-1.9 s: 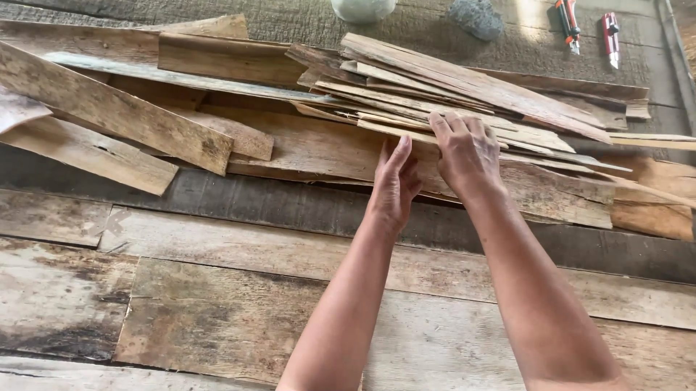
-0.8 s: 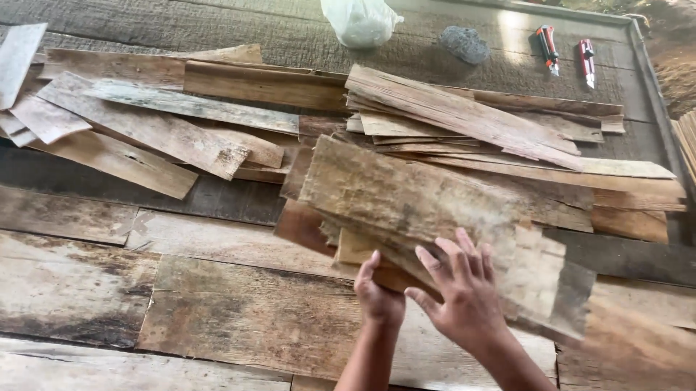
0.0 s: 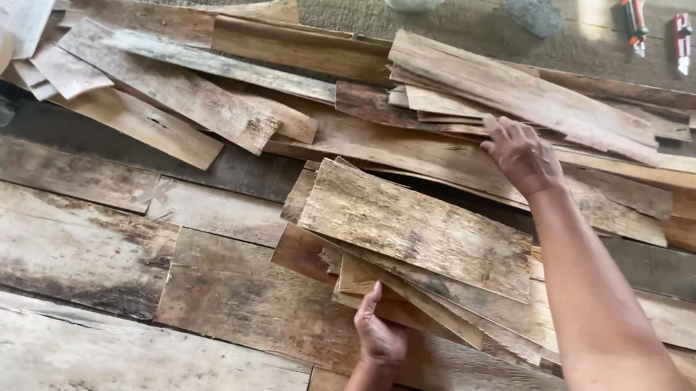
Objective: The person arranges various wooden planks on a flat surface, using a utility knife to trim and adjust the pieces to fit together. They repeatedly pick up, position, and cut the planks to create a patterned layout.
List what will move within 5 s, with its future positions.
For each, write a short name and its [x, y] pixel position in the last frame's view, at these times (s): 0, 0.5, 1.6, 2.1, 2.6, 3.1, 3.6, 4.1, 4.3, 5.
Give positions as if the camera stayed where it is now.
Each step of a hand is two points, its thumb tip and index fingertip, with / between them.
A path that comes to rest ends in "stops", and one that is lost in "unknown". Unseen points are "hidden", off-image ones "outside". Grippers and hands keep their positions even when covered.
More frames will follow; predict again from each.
stack of short veneer pieces: [419, 244] [411, 242] [417, 243] [415, 245] [412, 281] [421, 301] [416, 306] [417, 303] [417, 305] [425, 305]
dark-stained brown veneer piece: [419, 117] [445, 109] [511, 121] [516, 123] [462, 253] [421, 251] [412, 254] [410, 250] [411, 249] [425, 257]
long pale yellow-orange veneer strip: hidden hidden hidden hidden hidden hidden [517, 173] [517, 173] [515, 178] [506, 117]
long wide beige veneer plank: [446, 161] [446, 161] [446, 161] [446, 161] [446, 161] [446, 161] [477, 136] [472, 118] [463, 125] [498, 83]
long grey-streaked veneer strip: [299, 85] [322, 83] [322, 95] [322, 95] [322, 95] [322, 95] [426, 108] [408, 74] [366, 72] [366, 72]
left hand: [376, 290]/[379, 279] [381, 287]/[385, 284] [381, 288]/[386, 278] [381, 289]/[390, 288] [382, 286]/[390, 267] [384, 283]/[396, 269] [382, 292]/[391, 284] stops
right hand: [485, 149]/[487, 118] [470, 107]/[480, 112] [495, 161]/[492, 127] [497, 135]/[517, 96] [460, 219]/[450, 187] [505, 125]/[520, 71] [483, 154]/[470, 142] [490, 139]/[490, 142] [458, 200]/[470, 167] [542, 137]/[500, 114]

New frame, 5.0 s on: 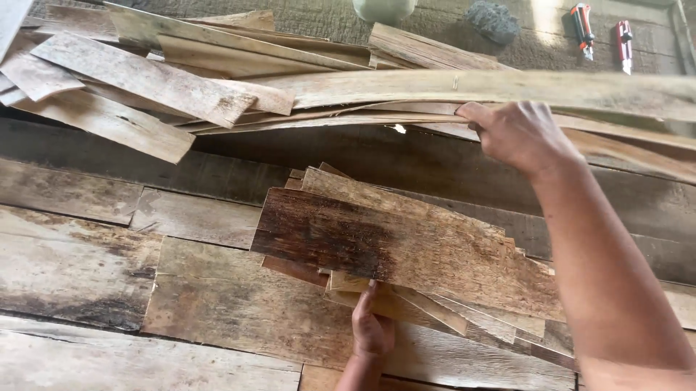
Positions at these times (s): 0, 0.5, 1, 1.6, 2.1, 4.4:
stack of short veneer pieces: [408, 299] [409, 289] [461, 315] outside outside [233, 251]
dark-stained brown veneer piece: [402, 250] [408, 243] [461, 278] outside outside hidden
long pale yellow-orange veneer strip: [468, 117] [500, 104] [587, 259] outside outside [317, 315]
long wide beige veneer plank: [457, 87] [446, 83] [433, 112] [430, 102] stops
narrow wavy tan veneer strip: [413, 111] [408, 98] [475, 159] [450, 117] stops
left hand: [371, 286]/[380, 280] [373, 283]/[378, 279] [396, 311]/[397, 291] outside outside outside/[288, 349]
right hand: [501, 134]/[463, 115] [626, 99]/[578, 86] outside outside outside [426, 141]/[425, 125]

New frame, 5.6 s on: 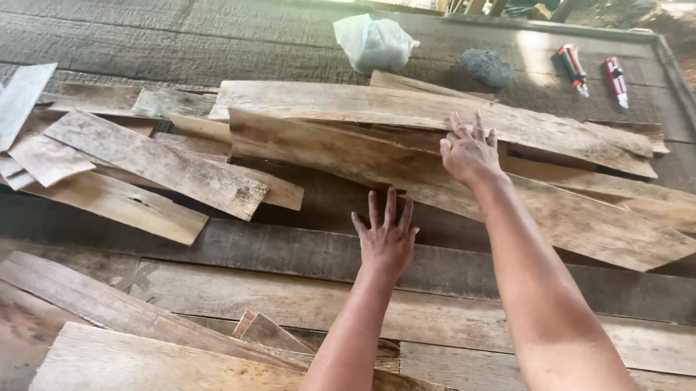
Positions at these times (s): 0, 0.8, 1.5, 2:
long wide beige veneer plank: [435, 112] [592, 214] outside outside
left hand: [417, 228]/[409, 202] [506, 322]/[455, 252] outside outside
right hand: [442, 144]/[446, 139] [643, 371]/[693, 338] outside outside

